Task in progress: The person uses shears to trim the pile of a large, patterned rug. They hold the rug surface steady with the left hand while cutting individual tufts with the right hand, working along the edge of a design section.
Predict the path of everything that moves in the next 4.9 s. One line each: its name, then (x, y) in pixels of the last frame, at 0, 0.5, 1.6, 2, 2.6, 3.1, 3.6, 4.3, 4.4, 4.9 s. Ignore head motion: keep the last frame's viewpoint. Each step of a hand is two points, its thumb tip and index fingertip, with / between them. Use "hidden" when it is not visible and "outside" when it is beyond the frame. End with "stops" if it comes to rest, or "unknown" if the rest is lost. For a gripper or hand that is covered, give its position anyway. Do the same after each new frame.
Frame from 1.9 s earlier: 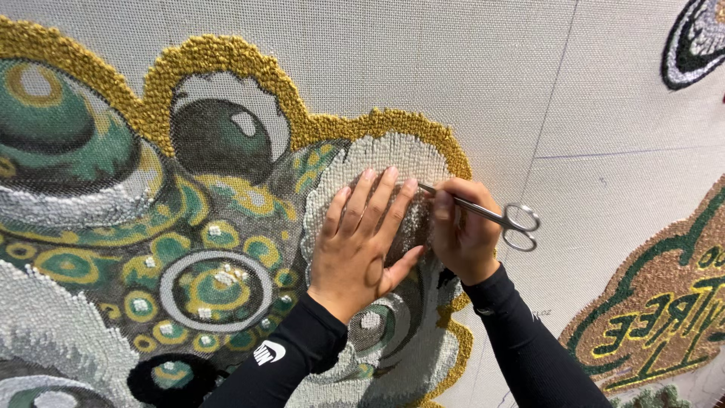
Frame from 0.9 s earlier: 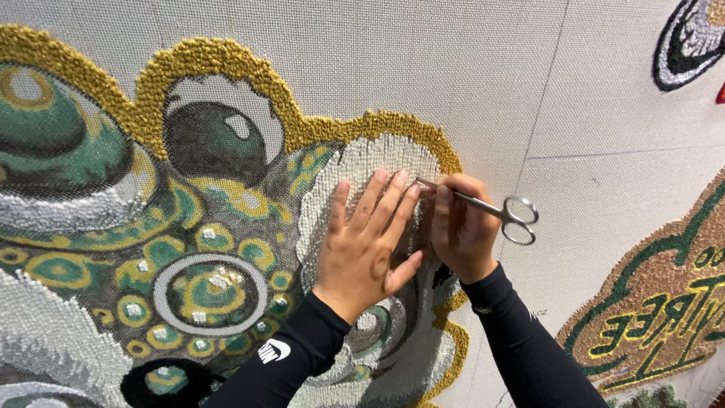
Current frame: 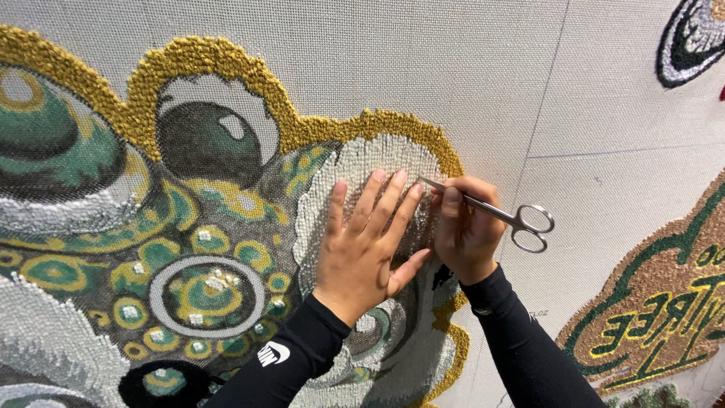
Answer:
silver metal scissors: (492, 211) (495, 211) (515, 239) (487, 245) (480, 243) (462, 231) (467, 232) (480, 235) (475, 232) (473, 231)
left hand: (428, 252)/(418, 186) (428, 252)/(419, 187) (424, 249)/(406, 186) (421, 249)/(402, 184) (410, 242)/(388, 182) (407, 239)/(388, 183) stops
right hand: (449, 193)/(453, 184) (451, 193)/(455, 185) (472, 220)/(473, 213) (444, 226)/(446, 216) (440, 220)/(440, 211) (423, 211)/(424, 207) (429, 213)/(432, 206) (440, 217)/(443, 210) (436, 214)/(438, 208) (435, 211)/(436, 204)

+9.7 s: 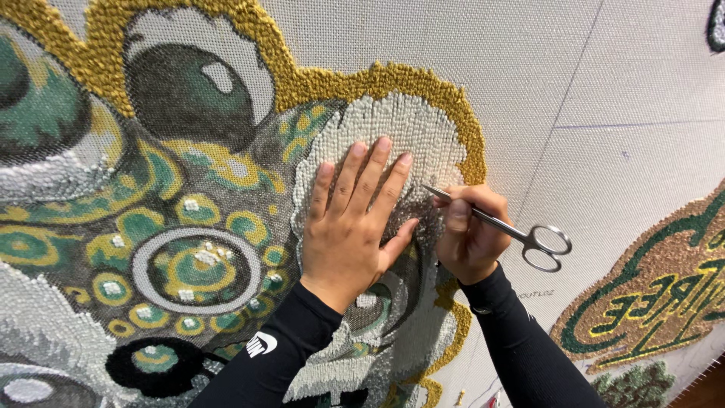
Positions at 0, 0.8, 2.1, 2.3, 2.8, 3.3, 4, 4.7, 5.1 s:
silver metal scissors: (501, 226) (503, 228) (492, 225) (487, 225) (486, 235) (481, 238) (457, 252) (454, 258) (439, 249)
left hand: (416, 218)/(407, 158) (417, 220)/(406, 157) (417, 218)/(407, 157) (414, 216)/(405, 155) (413, 218)/(406, 158) (413, 220)/(393, 153) (400, 237)/(393, 162) (389, 226)/(377, 170) (385, 227)/(377, 168)
right hand: (461, 203)/(462, 191) (463, 205)/(463, 197) (451, 199)/(452, 191) (446, 196)/(447, 192) (441, 210)/(446, 204) (439, 213)/(442, 208) (411, 223)/(413, 220) (409, 229)/(412, 226) (398, 223)/(399, 220)

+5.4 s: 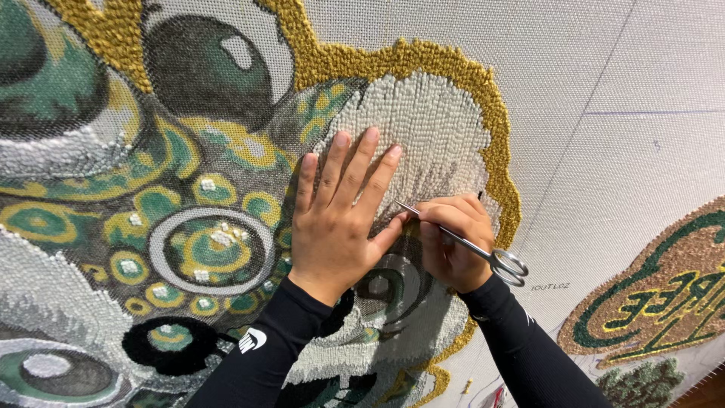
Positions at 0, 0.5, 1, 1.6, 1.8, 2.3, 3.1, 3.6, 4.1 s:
silver metal scissors: (470, 246) (463, 242) (512, 251) (577, 257) (580, 268) (562, 281) (562, 276) (565, 270) (545, 247)
left hand: (405, 212)/(397, 151) (402, 213)/(396, 151) (406, 212)/(397, 151) (386, 201)/(394, 158) (385, 204)/(391, 158) (432, 270)/(421, 225) (466, 268)/(453, 220) (467, 273)/(460, 226) (482, 274)/(484, 228)
right hand: (424, 215)/(427, 213) (419, 212)/(421, 209) (474, 233)/(467, 219) (558, 240)/(547, 230) (553, 252)/(557, 238) (533, 273)/(529, 259) (527, 265)/(529, 250) (529, 255)/(533, 244) (510, 233)/(510, 218)

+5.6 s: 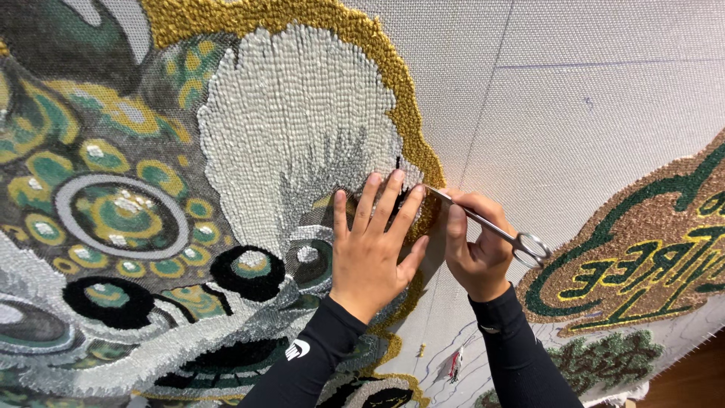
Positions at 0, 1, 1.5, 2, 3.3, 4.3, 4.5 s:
silver metal scissors: (492, 228) (479, 222) (475, 220) (482, 223) stops
right hand: (453, 208)/(458, 196) (441, 204)/(444, 191) (438, 203)/(441, 191) (445, 204)/(448, 194) stops

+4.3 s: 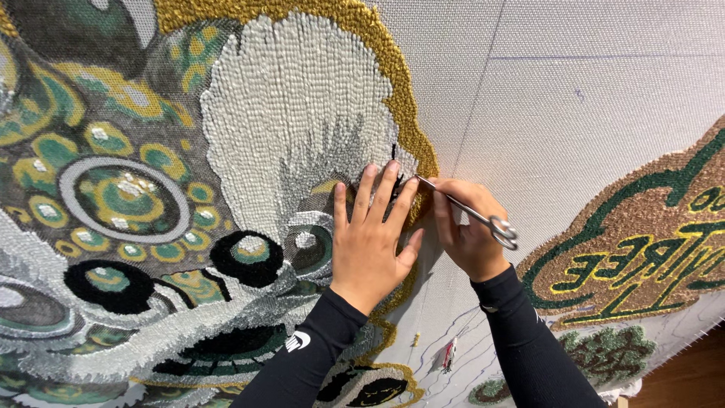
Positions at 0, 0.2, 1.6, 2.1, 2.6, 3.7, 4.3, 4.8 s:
silver metal scissors: (473, 214) (479, 216) (478, 218) (471, 217) (477, 221) (470, 236) (458, 230) (463, 229)
left hand: (420, 232)/(414, 180) (421, 232)/(414, 180) (418, 234)/(414, 185) (417, 234)/(408, 181) (417, 230)/(403, 175) (403, 223)/(384, 173) (402, 226)/(386, 175) (402, 228)/(384, 179)
right hand: (436, 193)/(440, 184) (440, 194)/(444, 184) (440, 197)/(443, 189) (436, 196)/(440, 190) (439, 199)/(442, 192) (433, 213)/(436, 209) (424, 209)/(425, 203) (428, 206)/(430, 200)

